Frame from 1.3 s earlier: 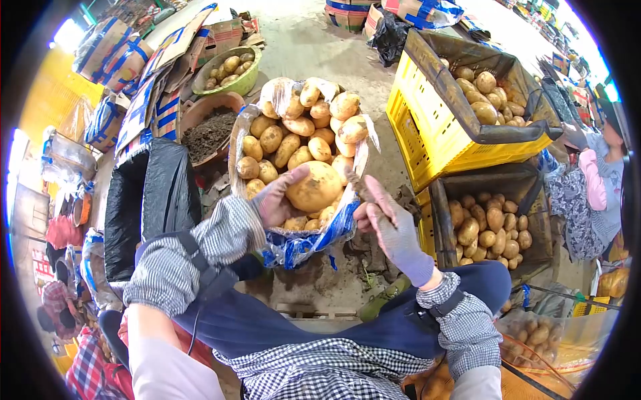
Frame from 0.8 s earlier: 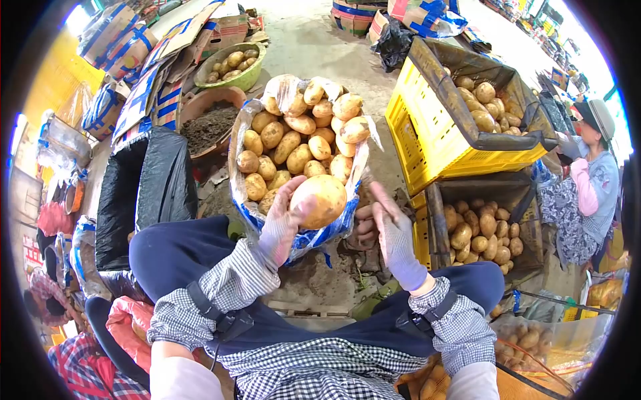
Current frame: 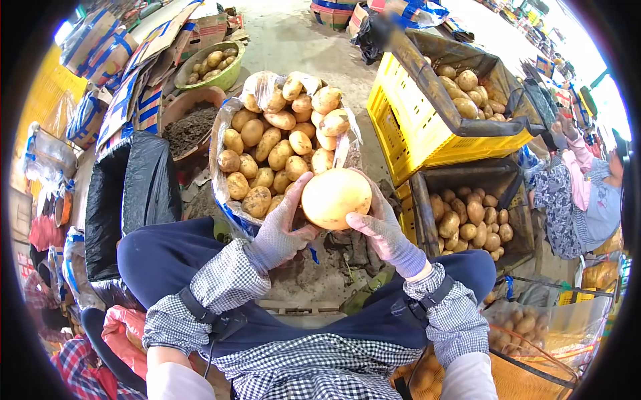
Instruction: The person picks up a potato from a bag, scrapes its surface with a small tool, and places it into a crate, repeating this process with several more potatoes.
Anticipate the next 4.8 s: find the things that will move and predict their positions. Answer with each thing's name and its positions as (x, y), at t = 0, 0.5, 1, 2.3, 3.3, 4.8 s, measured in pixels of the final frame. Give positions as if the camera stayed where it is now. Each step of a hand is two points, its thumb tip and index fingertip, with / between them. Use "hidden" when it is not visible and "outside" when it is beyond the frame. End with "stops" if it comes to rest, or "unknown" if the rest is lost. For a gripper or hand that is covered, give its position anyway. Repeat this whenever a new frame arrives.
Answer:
large round potato: (335, 198) (374, 183) hidden hidden hidden hidden
dirt-spotted yellow potato: hidden hidden hidden (318, 180) (307, 193) (473, 86)
small scraping knife: hidden hidden hidden (347, 175) (337, 184) hidden
left hand: (318, 232)/(308, 176) (321, 209)/(320, 174) (277, 131)/(281, 129) (310, 161)/(331, 169) (318, 213)/(307, 174) (296, 162)/(278, 140)
right hand: (349, 216)/(352, 171) (396, 184)/(376, 172) unknown

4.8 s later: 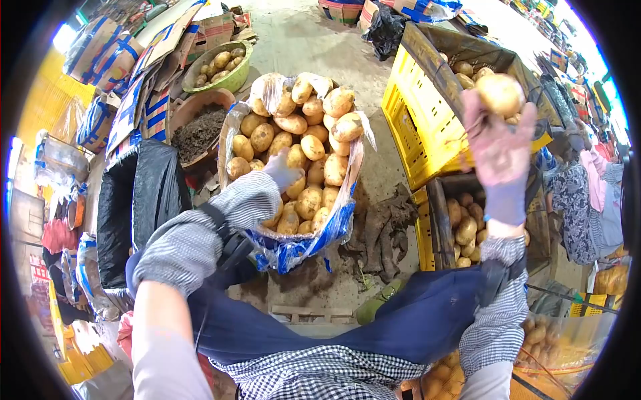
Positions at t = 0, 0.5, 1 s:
yellow potato: hidden (321, 149) (331, 204)
left hand: (307, 172)/(287, 148) (329, 158)/(319, 142) (329, 237)/(320, 165)
right hand: (528, 111)/(487, 89) (459, 137)/(443, 130) (335, 238)/(335, 184)

